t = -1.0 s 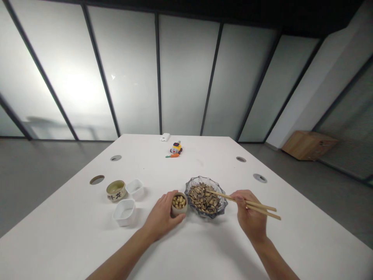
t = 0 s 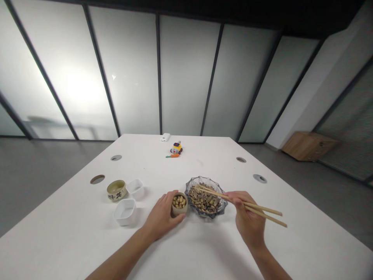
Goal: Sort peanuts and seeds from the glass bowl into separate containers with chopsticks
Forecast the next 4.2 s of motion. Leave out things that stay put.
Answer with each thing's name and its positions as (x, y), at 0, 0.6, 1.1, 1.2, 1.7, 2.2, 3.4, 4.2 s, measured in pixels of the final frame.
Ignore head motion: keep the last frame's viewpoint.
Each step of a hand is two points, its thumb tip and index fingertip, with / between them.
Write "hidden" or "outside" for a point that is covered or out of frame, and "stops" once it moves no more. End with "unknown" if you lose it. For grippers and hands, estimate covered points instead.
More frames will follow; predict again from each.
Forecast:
pair of wooden chopsticks: (241, 203) (231, 203) (248, 198) (246, 200) (241, 200) (240, 200) (238, 200) (220, 224)
small ceramic cup of peanuts: (180, 205) (179, 204) (179, 204) (179, 204) (179, 205) (179, 204) (179, 204) (182, 217)
left hand: (181, 215)/(180, 194) (181, 215)/(181, 194) (181, 215)/(180, 194) (181, 215)/(180, 194) (181, 215)/(180, 194) (180, 215)/(180, 194) (180, 215)/(180, 194) (185, 228)/(184, 205)
right hand: (233, 197)/(226, 199) (225, 195)/(223, 202) (240, 190)/(236, 196) (241, 189)/(236, 199) (227, 194)/(224, 196) (237, 190)/(231, 198) (234, 192)/(229, 198) (198, 225)/(193, 209)

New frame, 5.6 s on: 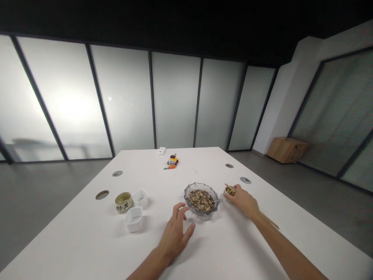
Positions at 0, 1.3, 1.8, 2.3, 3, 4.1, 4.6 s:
pair of wooden chopsticks: (252, 206) hidden (231, 195) (227, 196) (230, 196) (224, 198) (223, 200)
small white square plastic container: (134, 219) (146, 218) (170, 208) (174, 210) (175, 210) (177, 213) (177, 212)
left hand: (190, 225)/(190, 210) (151, 219)/(147, 205) (175, 212)/(167, 198) (174, 218)/(170, 199) (175, 218)/(171, 200) (178, 222)/(175, 202) (178, 222)/(175, 202)

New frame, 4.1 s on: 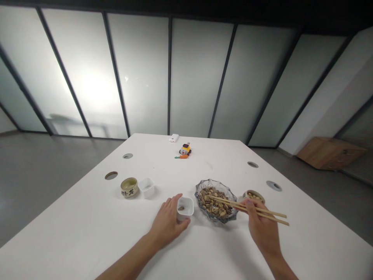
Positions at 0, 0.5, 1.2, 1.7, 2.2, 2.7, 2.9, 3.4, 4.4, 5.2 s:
pair of wooden chopsticks: (248, 208) (246, 209) (249, 210) (255, 212) (244, 212) (241, 216) (241, 215) (242, 213) (240, 214) (244, 212)
right hand: (246, 199)/(241, 203) (244, 199)/(239, 204) (251, 200)/(244, 206) (252, 202)/(246, 206) (241, 205)/(237, 209) (232, 210)/(231, 214) (232, 209)/(231, 212) (234, 207)/(233, 211) (231, 209)/(230, 211) (240, 206)/(236, 207)

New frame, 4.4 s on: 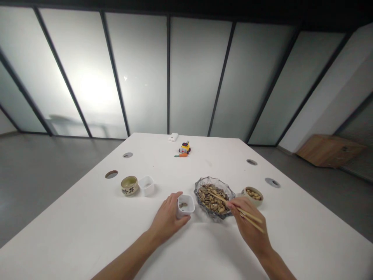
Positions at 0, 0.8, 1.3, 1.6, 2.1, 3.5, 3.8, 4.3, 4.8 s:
right hand: (229, 205)/(228, 207) (238, 202)/(234, 203) (236, 205)/(231, 208) (229, 204)/(227, 205) (229, 204)/(225, 205) (227, 205)/(225, 207) (227, 205)/(224, 207) (224, 206)/(220, 207) (239, 200)/(233, 202)

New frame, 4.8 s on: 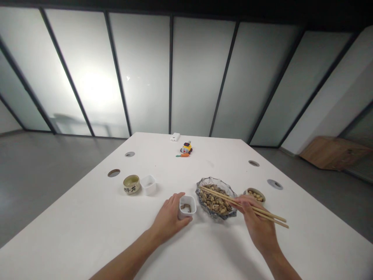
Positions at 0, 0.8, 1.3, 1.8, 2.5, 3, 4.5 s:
pair of wooden chopsticks: (244, 205) (232, 208) (233, 209) (242, 208) (238, 204) (239, 205) (246, 207)
right hand: (241, 201)/(235, 203) (226, 206)/(221, 206) (227, 205)/(223, 207) (241, 203)/(232, 206) (232, 200)/(227, 197) (233, 200)/(228, 200) (240, 200)/(235, 202)

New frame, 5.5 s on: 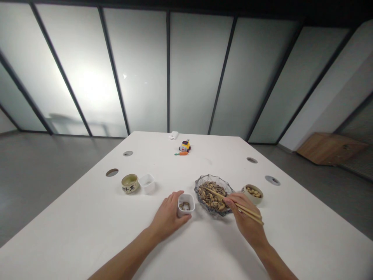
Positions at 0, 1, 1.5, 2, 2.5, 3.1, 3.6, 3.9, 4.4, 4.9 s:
pair of wooden chopsticks: (234, 205) (242, 203) (238, 200) (241, 200) (239, 202) (236, 202) (237, 205) (245, 202) (258, 200) (247, 199)
right hand: (227, 200)/(225, 202) (240, 198)/(233, 200) (231, 194)/(228, 193) (234, 194)/(231, 195) (239, 197)/(231, 201) (230, 199)/(227, 200) (229, 201)/(224, 201) (241, 196)/(233, 199) (250, 191)/(244, 193) (240, 193)/(236, 194)

